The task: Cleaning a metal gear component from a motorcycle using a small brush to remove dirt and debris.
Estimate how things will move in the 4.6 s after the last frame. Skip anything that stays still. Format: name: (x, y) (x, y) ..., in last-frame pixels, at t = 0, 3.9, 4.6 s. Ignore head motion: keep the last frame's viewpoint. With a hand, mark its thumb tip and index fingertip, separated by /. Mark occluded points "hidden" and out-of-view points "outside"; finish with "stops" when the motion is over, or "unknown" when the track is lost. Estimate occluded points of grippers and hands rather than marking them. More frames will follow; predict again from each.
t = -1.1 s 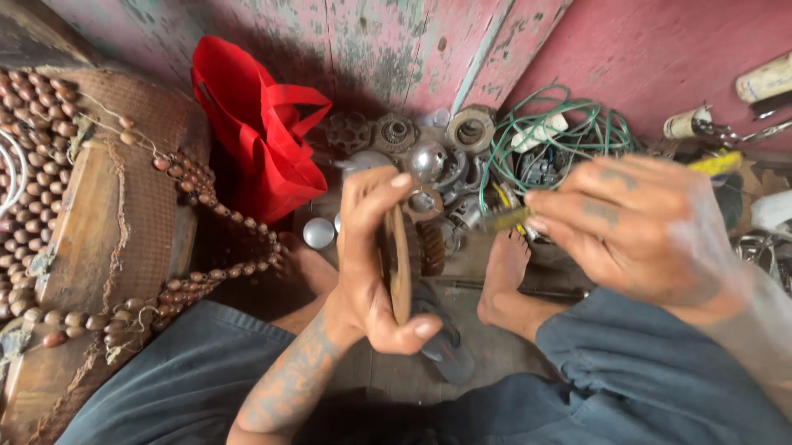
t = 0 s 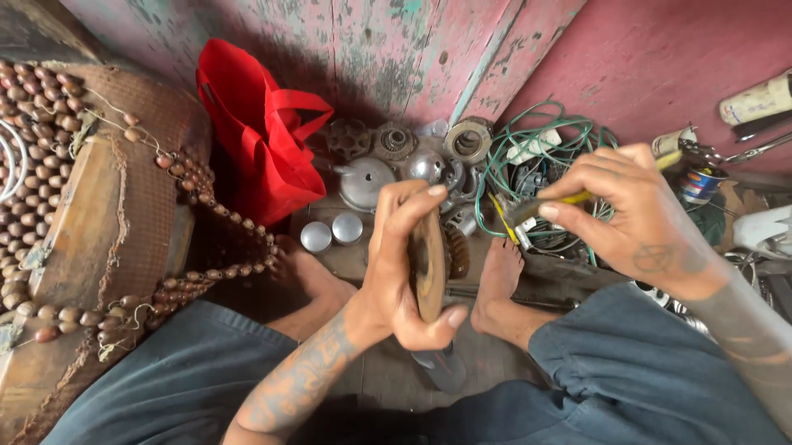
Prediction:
rusty metal gear with disc: (434, 262) (375, 269) (471, 305)
small yellow-handled wire brush: (577, 195) (643, 214) (628, 243)
left hand: (460, 312)/(440, 197) (421, 261)/(376, 216) (509, 361)/(446, 242)
right hand: (541, 214)/(542, 205) (584, 321)/(558, 249) (583, 352)/(560, 276)

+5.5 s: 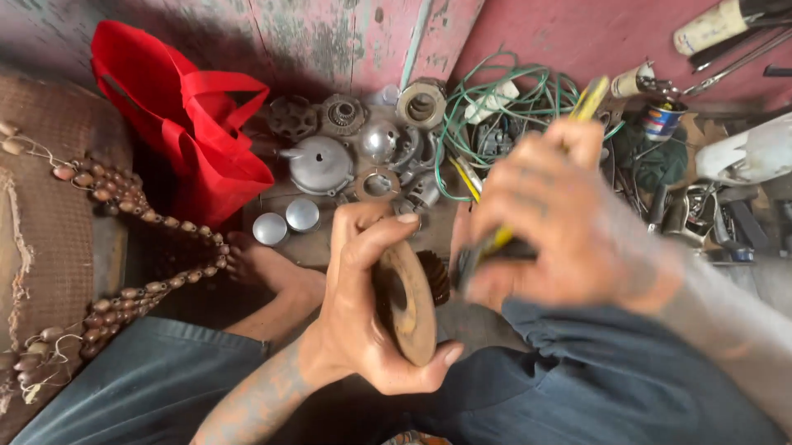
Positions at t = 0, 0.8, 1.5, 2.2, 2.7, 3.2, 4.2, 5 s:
rusty metal gear with disc: (412, 298) (408, 290) (360, 232) (357, 239) (317, 228) (338, 221) (355, 222) (352, 214)
small yellow-handled wire brush: (526, 200) (526, 209) (528, 163) (532, 186) (495, 225) (485, 227) (448, 226) (455, 224)
left hand: (449, 349)/(407, 223) (451, 342)/(398, 211) (369, 288)/(368, 169) (307, 268)/(407, 170) (280, 265)/(356, 147) (341, 253)/(366, 154) (340, 240)/(384, 158) (342, 235)/(376, 153)
right hand: (471, 289)/(491, 233) (472, 310)/(489, 239) (463, 219)/(493, 185) (504, 200)/(510, 180) (493, 227)/(470, 214) (486, 228)/(430, 200) (476, 240)/(405, 186) (477, 240)/(434, 220)

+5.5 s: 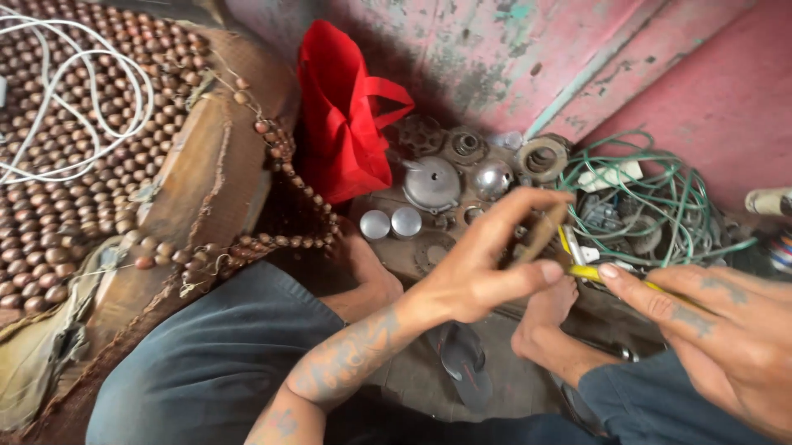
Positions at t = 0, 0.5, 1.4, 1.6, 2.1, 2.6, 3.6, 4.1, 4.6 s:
rusty metal gear with disc: (542, 237) (538, 230) (540, 258) (519, 249) (548, 252) (551, 258) (561, 275) (583, 287) (584, 302)
small yellow-handled wire brush: (631, 284) (636, 281) (660, 332) (660, 331) (651, 321) (639, 310) (637, 316) (636, 316) (608, 324)
left hand: (550, 264)/(568, 199) (549, 254)/(563, 192) (545, 269)/(553, 215) (529, 262)/(538, 206) (558, 273)/(561, 208) (554, 271)/(572, 212) (559, 303)/(577, 226) (576, 321)/(593, 226) (577, 354)/(588, 232)
right hand: (656, 308)/(611, 271) (678, 304)/(618, 273) (653, 326)/(641, 310) (658, 324)/(644, 312) (638, 332)/(621, 300) (637, 327)/(610, 291) (629, 354)/(608, 293) (631, 348)/(625, 299) (625, 341)/(594, 303)

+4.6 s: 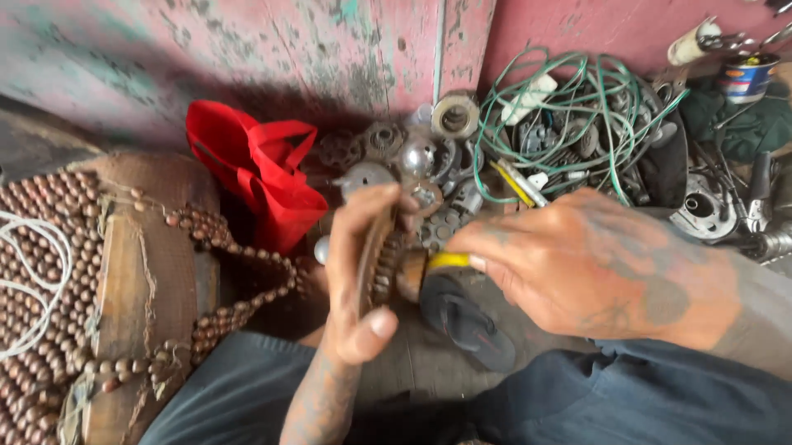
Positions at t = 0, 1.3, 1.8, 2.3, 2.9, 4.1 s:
rusty metal gear with disc: (387, 265) (397, 247) (409, 220) (437, 242) (477, 330) (389, 270)
small yellow-handled wire brush: (476, 261) (513, 250) (609, 227) outside outside (663, 160)
left hand: (374, 317)/(384, 199) (395, 275)/(411, 191) (403, 232)/(426, 175) (367, 183)/(491, 180) (396, 257)/(545, 231) (326, 255)/(396, 204)
right hand: (496, 268)/(458, 248) (532, 245)/(477, 239) (641, 210)/(616, 217) (528, 223)/(517, 209) outside/(740, 228) (640, 157)/(646, 165)

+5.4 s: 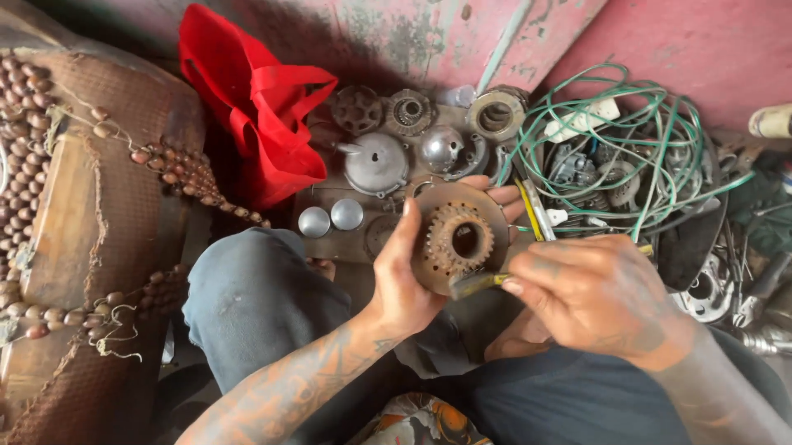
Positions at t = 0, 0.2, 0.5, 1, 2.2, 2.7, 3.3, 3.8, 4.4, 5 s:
rusty metal gear with disc: (459, 237) (452, 235) (403, 246) (406, 260) (493, 274) (407, 292) (467, 300) (483, 322) (469, 304) (466, 279)
small yellow-handled wire brush: (544, 268) (538, 260) (522, 266) (500, 289) (544, 322) (610, 300) (660, 321) (652, 322) (593, 321) (539, 301)
left hand: (407, 203)/(483, 181) (405, 204)/(477, 181) (354, 217)/(423, 188) (357, 231)/(433, 207) (454, 241)/(509, 228) (353, 266)/(435, 213) (439, 270)/(476, 265) (464, 276)/(468, 308) (422, 276)/(447, 274) (415, 238)/(432, 257)
right hand: (504, 280)/(526, 282) (491, 276)/(514, 276) (476, 273)/(499, 268) (457, 296)/(478, 291) (524, 322)/(532, 319) (593, 291)/(599, 300) (557, 322)/(602, 328) (575, 320)/(604, 323) (588, 314)/(560, 311) (527, 301)/(529, 290)

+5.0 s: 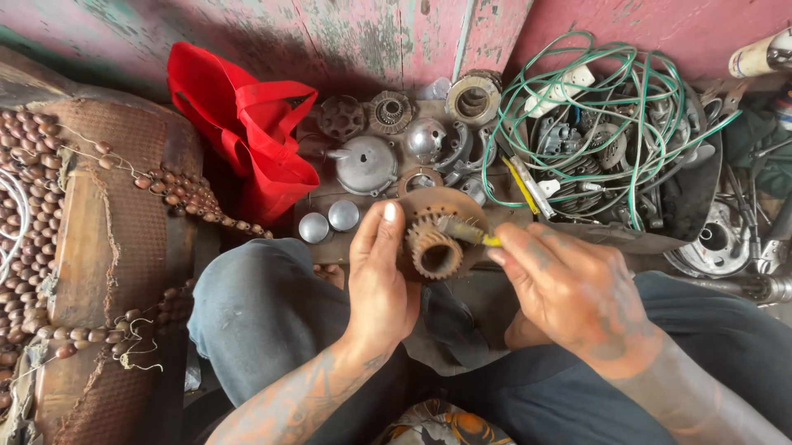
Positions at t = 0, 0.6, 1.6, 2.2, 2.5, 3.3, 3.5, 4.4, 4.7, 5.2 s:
rusty metal gear with disc: (439, 235) (421, 201) (342, 189) (411, 258) (410, 247) (437, 260) (443, 259) (442, 246) (448, 253) (395, 223)
small yellow-handled wire brush: (514, 247) (536, 245) (544, 272) (595, 238) (607, 233) (503, 284) (499, 276) (516, 268) (518, 270) (480, 288)
left hand: (385, 205)/(404, 220) (359, 173)/(391, 164) (279, 164)/(313, 155) (358, 211)/(385, 229) (359, 205)/(387, 222) (399, 216)/(414, 236) (405, 215)/(417, 241) (397, 217)/(413, 237) (408, 224)/(429, 240) (341, 203)/(358, 225)
right hand: (503, 250)/(503, 239) (542, 261)/(527, 233) (542, 288)/(517, 252) (604, 254)/(586, 213) (609, 248)/(602, 204) (510, 297)/(485, 258) (508, 291)/(486, 252) (516, 282)/(492, 239) (515, 279)/(488, 249) (479, 295)/(461, 265)

